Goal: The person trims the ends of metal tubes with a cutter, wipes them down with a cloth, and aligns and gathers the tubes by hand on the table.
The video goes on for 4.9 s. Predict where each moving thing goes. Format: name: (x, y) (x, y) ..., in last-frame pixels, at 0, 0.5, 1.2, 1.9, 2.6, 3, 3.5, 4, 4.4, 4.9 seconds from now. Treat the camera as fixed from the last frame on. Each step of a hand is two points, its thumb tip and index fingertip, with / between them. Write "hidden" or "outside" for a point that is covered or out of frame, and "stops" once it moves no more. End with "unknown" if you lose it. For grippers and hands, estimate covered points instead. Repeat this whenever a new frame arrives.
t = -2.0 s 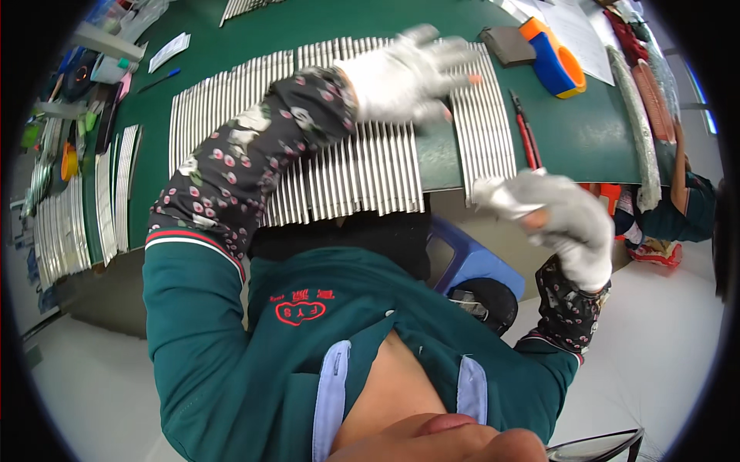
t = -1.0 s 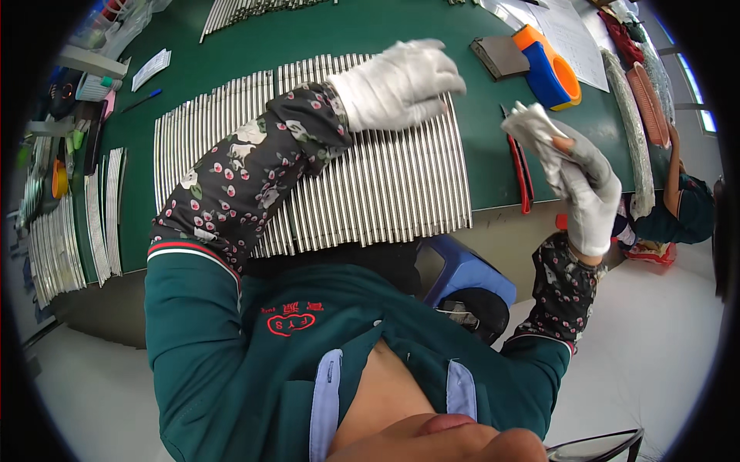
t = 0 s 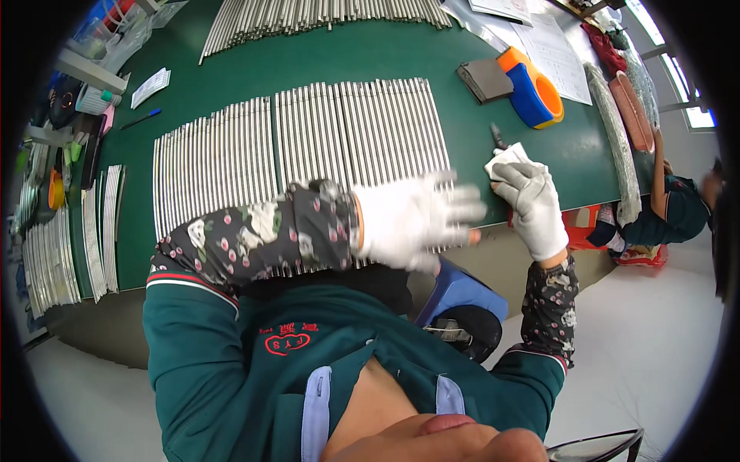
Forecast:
white cloth: (506, 161) (421, 93) (407, 143) (359, 160) (447, 69) stops
large bunch of metal tubes: (364, 156) (364, 156) (364, 156) (364, 156) (364, 156) (364, 156) (385, 164) (409, 164) stops
left hand: (428, 269)/(473, 235) (417, 280)/(462, 254) (424, 267)/(461, 252) (427, 265)/(464, 247) (424, 259)/(466, 246) (409, 272)/(458, 238) (382, 241)/(419, 187) (411, 227)/(447, 175) (386, 342)/(431, 346) (394, 277)/(445, 247)
right hand: (513, 195)/(498, 183) (433, 121)/(410, 100) (427, 180)/(398, 168) (390, 207)/(340, 209) (489, 285)/(498, 286) (518, 429)/(532, 411) (437, 244)/(455, 188) (491, 215)/(490, 189) (496, 215)/(494, 192) (512, 232)/(507, 222)

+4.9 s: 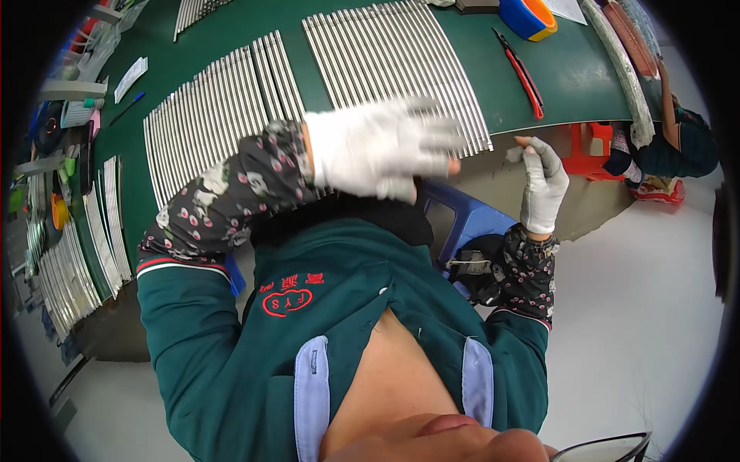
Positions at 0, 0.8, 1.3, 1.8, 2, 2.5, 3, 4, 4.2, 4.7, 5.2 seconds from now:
large bunch of metal tubes: (399, 81) (407, 89) (399, 82) (381, 90) (360, 94) (354, 95) (382, 90) (397, 145) (424, 145) outside (329, 22)
small bunch of metal tubes: (214, 125) (214, 125) (234, 157) (168, 155) stops
left hand: (406, 202)/(455, 165) (426, 113)/(453, 73) (306, 108)/(339, 52) (323, 107)/(348, 59) (301, 104)/(325, 54) (262, 147)/(311, 90) (316, 167)/(384, 138) (375, 207)/(464, 209) (421, 187)/(508, 197) outside outside
right hand: (524, 147)/(518, 138) (499, 135)/(488, 141) (504, 129)/(487, 140) (506, 127)/(490, 136) (507, 126)/(494, 138) (488, 136)/(474, 152) (442, 173)/(419, 182) (448, 225)/(407, 194) (501, 214)/(438, 188) outside (320, 79)/(341, 49)

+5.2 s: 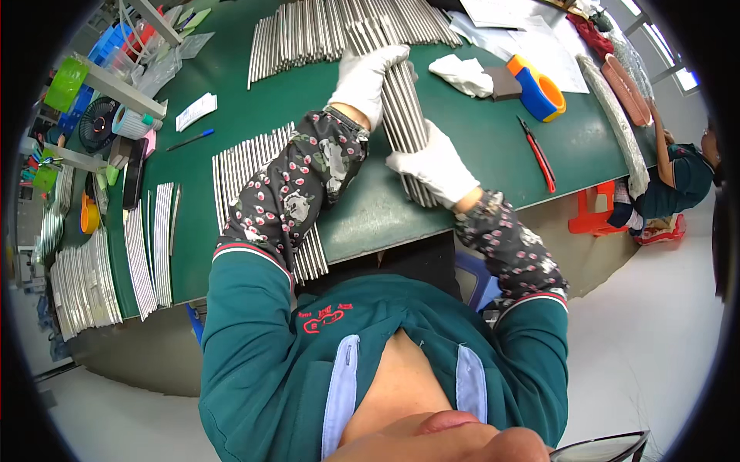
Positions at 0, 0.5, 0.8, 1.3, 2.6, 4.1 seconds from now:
large bunch of metal tubes: (400, 110) (431, 163) (439, 166) (434, 166) (437, 157) (437, 157)
small bunch of metal tubes: (254, 191) (254, 191) (254, 191) (254, 191) (256, 263) (304, 199)
left hand: (399, 46)/(400, 52) (409, 105)/(380, 85) (421, 145)/(412, 113) (427, 196)/(427, 141) (242, 290)/(230, 231) (308, 139)/(299, 141)
right hand: (388, 157)/(400, 131) (427, 195)/(464, 180) (485, 163)/(505, 172) (450, 183)/(463, 133) (372, 262)/(382, 273) (316, 247)/(322, 226)

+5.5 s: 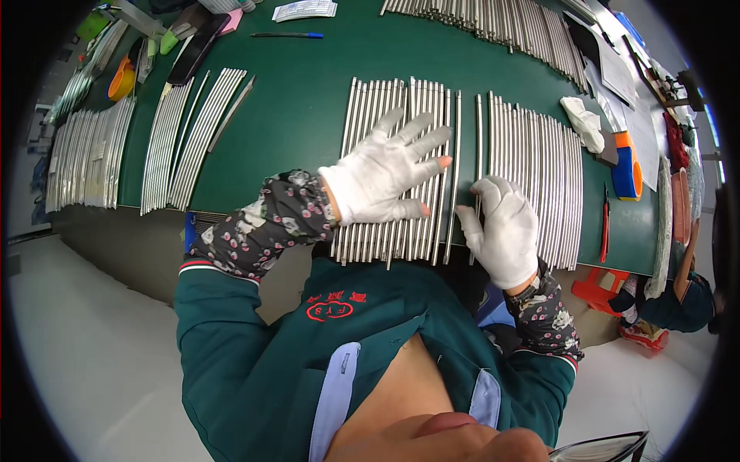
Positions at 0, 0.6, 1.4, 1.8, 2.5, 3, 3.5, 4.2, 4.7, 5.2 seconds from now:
large bunch of metal tubes: (534, 179) (534, 179) (536, 179) (540, 185) (540, 185) (545, 190) (513, 190) (510, 192) (507, 193) (519, 196)
small bunch of metal tubes: (395, 171) (396, 169) (400, 187) (376, 170) (381, 167) (434, 178) (443, 172) (462, 176) stops
left hand: (432, 217)/(449, 159) (379, 282)/(410, 206) (408, 229)/(438, 161) (345, 194)/(367, 140) (339, 191)/(367, 129) (477, 197)/(507, 150) (490, 214)/(520, 169) (502, 215)/(534, 169) (541, 141)/(555, 114) (541, 146)/(561, 129)
right hand: (463, 212)/(475, 184) (414, 288)/(426, 203) (445, 244)/(463, 172) (399, 225)/(408, 159) (436, 245)/(462, 170) (504, 225)/(541, 180) (559, 220)/(582, 199) (542, 227)/(562, 197) (506, 265)/(568, 213) (514, 275)/(572, 229)

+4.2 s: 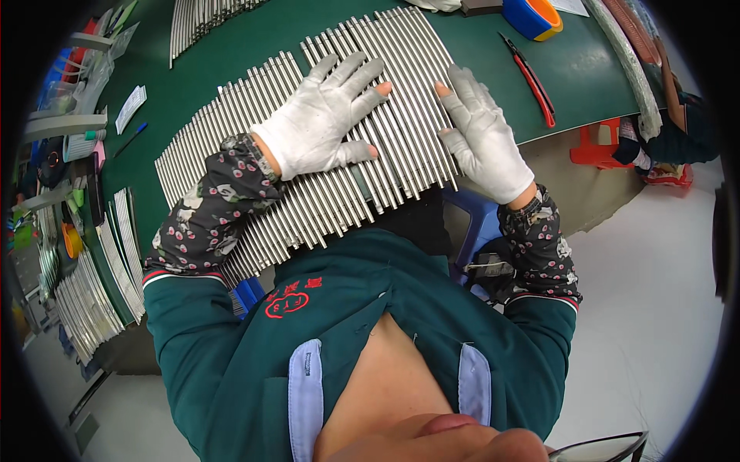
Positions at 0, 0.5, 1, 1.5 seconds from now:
large bunch of metal tubes: (387, 115) (393, 116) (405, 112) (405, 111)
left hand: (378, 150)/(388, 77) (390, 41)/(392, 2) (390, 46)/(405, 12) (398, 46)/(413, 11)
right hand: (446, 128)/(447, 82) (432, 192)/(462, 96) (446, 199)/(482, 110) (457, 182)/(484, 121)

